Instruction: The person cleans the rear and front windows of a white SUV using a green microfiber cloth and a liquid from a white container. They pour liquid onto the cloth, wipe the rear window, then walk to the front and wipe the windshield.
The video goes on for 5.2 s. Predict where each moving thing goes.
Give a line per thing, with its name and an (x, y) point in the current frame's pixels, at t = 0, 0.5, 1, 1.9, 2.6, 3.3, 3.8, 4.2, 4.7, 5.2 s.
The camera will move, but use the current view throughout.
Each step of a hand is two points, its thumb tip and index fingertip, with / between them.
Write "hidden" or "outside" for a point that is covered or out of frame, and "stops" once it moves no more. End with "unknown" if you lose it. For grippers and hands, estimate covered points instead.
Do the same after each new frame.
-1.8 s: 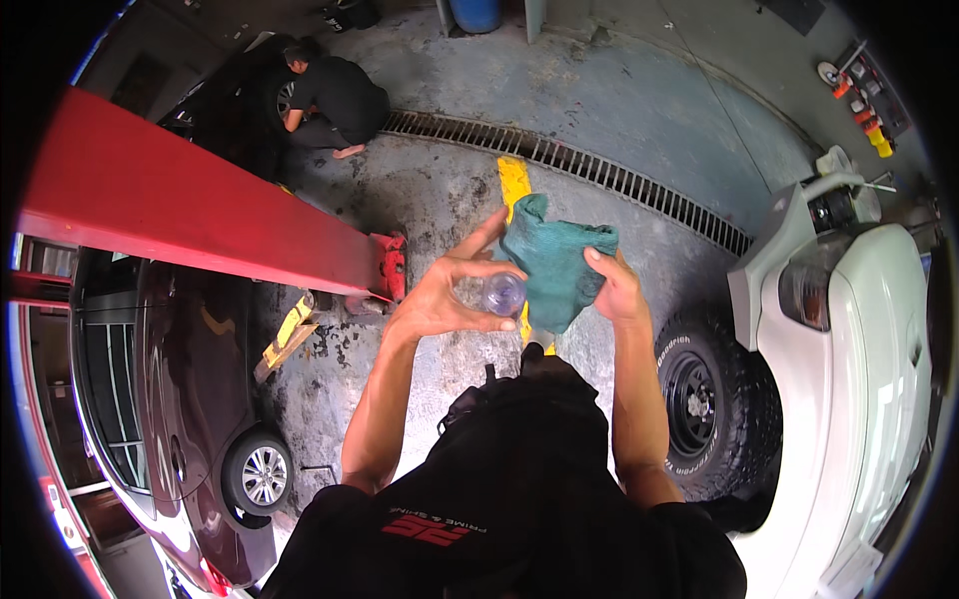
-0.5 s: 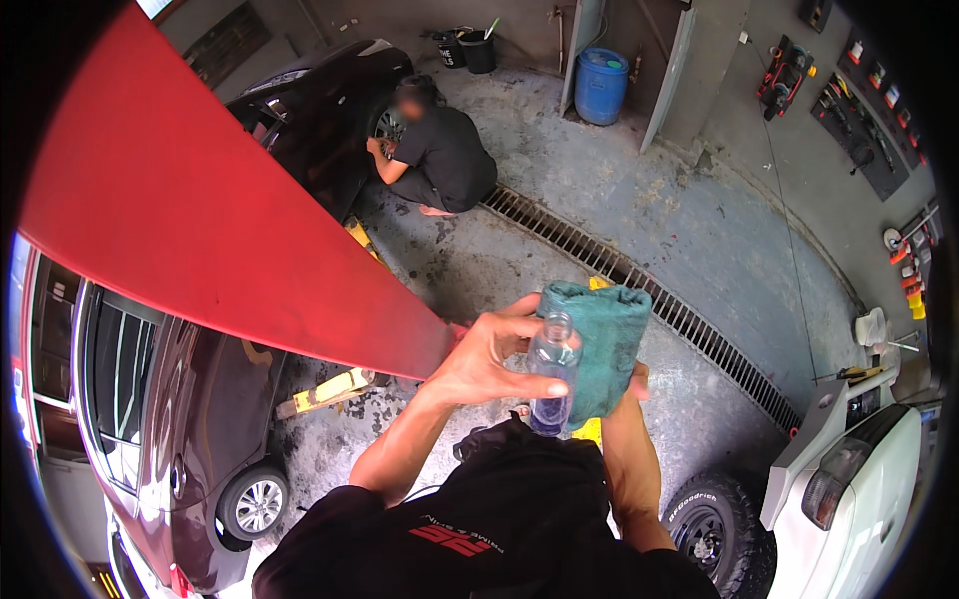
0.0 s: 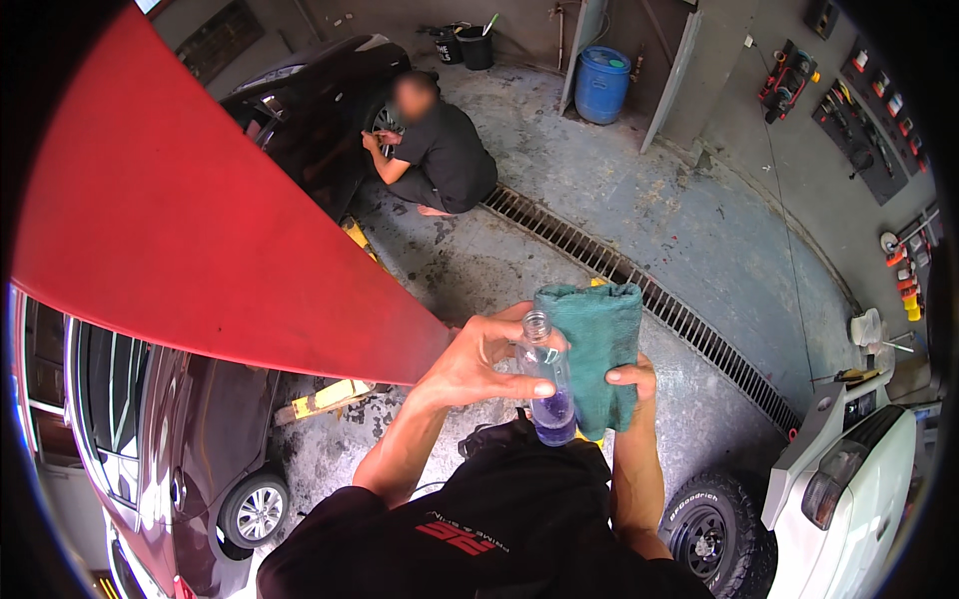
green microfiber cloth: (595, 353) (597, 358) (622, 365) (597, 376) (578, 271) (508, 183) (460, 159) stops
small clear plastic bottle: (547, 380) (549, 384) (547, 370) (528, 337) (518, 247) (458, 168) (418, 160) stops
left hand: (550, 395)/(559, 350) (553, 395)/(568, 351) (555, 390)/(563, 346) (547, 362)/(536, 313) (534, 259)/(521, 235) (473, 169)/(459, 164) (432, 159)/(420, 156) stops
right hand: (616, 378)/(583, 330) (620, 380)/(592, 337) (647, 389)/(622, 343) (593, 399)/(598, 355) (577, 280)/(576, 263) (511, 186)/(507, 185) (460, 158)/(458, 162) stops

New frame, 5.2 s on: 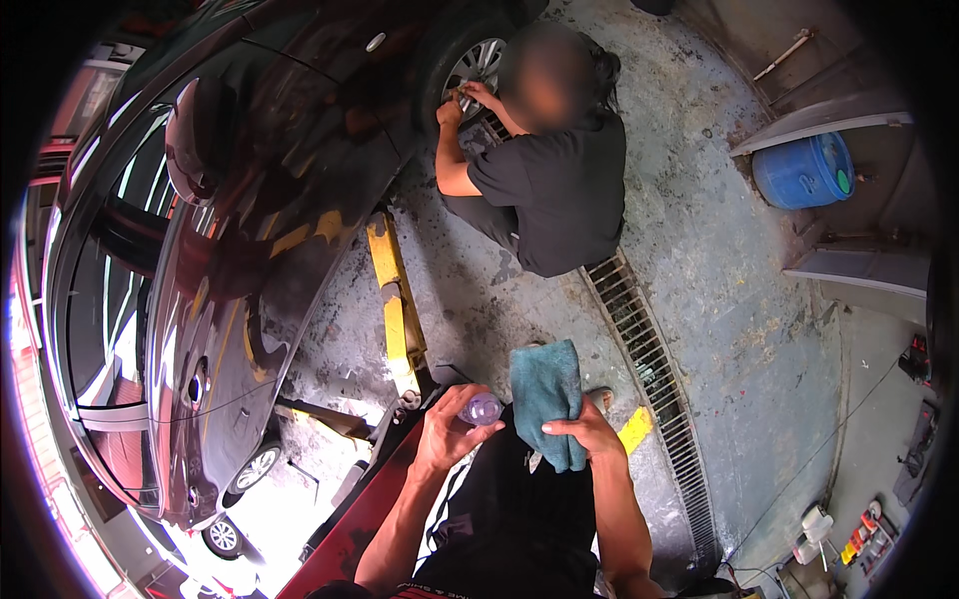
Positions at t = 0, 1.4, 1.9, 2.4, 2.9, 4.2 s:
green microfiber cloth: (545, 401) (545, 406) (549, 422) (569, 504) outside outside
small clear plastic bottle: (479, 409) (478, 416) (477, 441) (495, 518) outside outside
left hand: (502, 428)/(486, 391) (501, 433)/(484, 398) (502, 453)/(480, 421) (517, 524)/(482, 504) outside/(466, 598) outside
right hand: (544, 429)/(545, 384) (548, 436)/(541, 388) (551, 452)/(542, 403) (585, 527)/(553, 478) outside/(506, 593) outside

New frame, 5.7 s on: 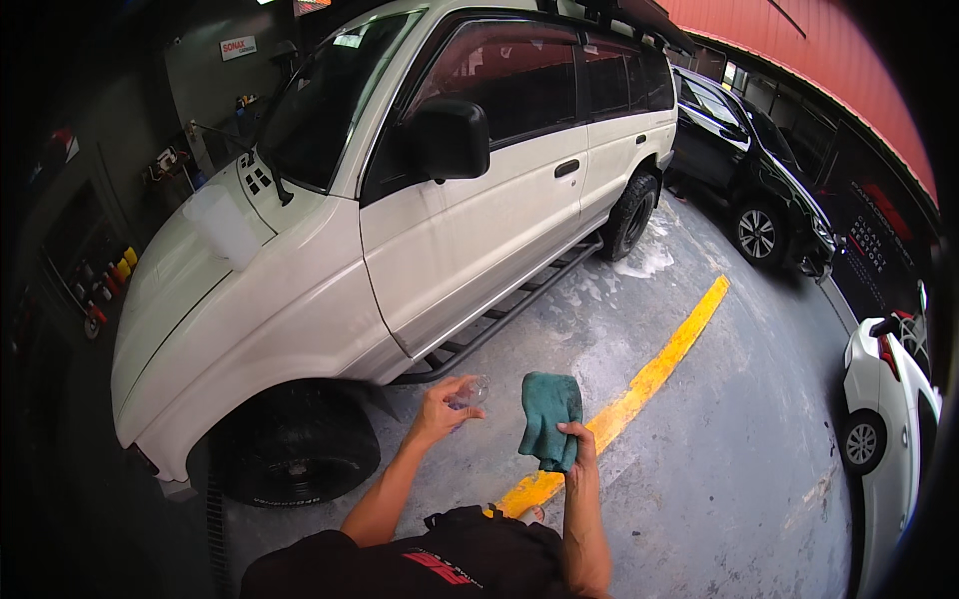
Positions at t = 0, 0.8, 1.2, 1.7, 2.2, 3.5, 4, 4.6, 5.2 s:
green microfiber cloth: (550, 419) (534, 96) (470, 88) (508, 62) (553, 56) (458, 67) (415, 120) (465, 65) (557, 54)
small clear plastic bottle: (466, 395) (479, 315) (488, 296) (531, 258) (544, 256) (533, 272) (524, 286) (527, 283) (545, 258)
left hand: (486, 420)/(475, 380) (498, 324)/(478, 306) (506, 302)/(487, 289) (547, 261)/(528, 252) (559, 260)/(540, 251) (550, 271)/(526, 270) (542, 283)/(517, 279) (542, 283)/(521, 278) (558, 261)/(540, 253)
right hand: (562, 427)/(551, 410) (523, 100)/(536, 80) (455, 91)/(455, 71) (502, 60)/(501, 48) (550, 51)/(559, 48) (442, 75)/(449, 58) (408, 143)/(405, 119) (466, 78)/(463, 62) (556, 53)/(559, 43)

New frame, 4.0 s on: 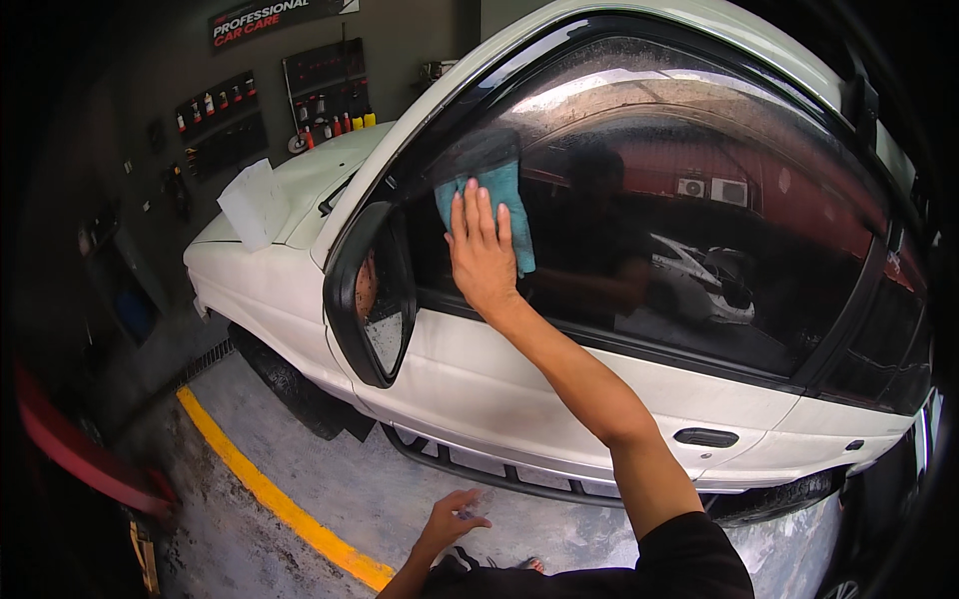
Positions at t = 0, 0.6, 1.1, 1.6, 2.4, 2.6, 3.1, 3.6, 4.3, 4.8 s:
green microfiber cloth: (487, 207) (625, 144) (849, 237) (796, 337) (769, 195) (832, 235) (825, 215) (841, 221) (681, 126) (611, 121)
small clear plastic bottle: (470, 506) (484, 506) (543, 507) (561, 506) (527, 496) (513, 502) (526, 507) (523, 506) (524, 516) (511, 516)
left hand: (489, 526)/(480, 493) (497, 524)/(492, 495) (550, 525)/(550, 496) (567, 527)/(568, 495) (537, 515)/(536, 484) (526, 523)/(520, 492) (534, 527)/(529, 496) (532, 524)/(529, 493) (537, 533)/(531, 504) (525, 536)/(519, 505)
right hand: (451, 237)/(461, 198) (617, 174)/(617, 136) (847, 233)/(861, 218) (772, 349)/(799, 331) (763, 206)/(773, 172) (828, 226)/(844, 215) (817, 213)/(836, 195) (836, 211)/(851, 196) (635, 140)/(672, 105) (576, 155)/(592, 114)

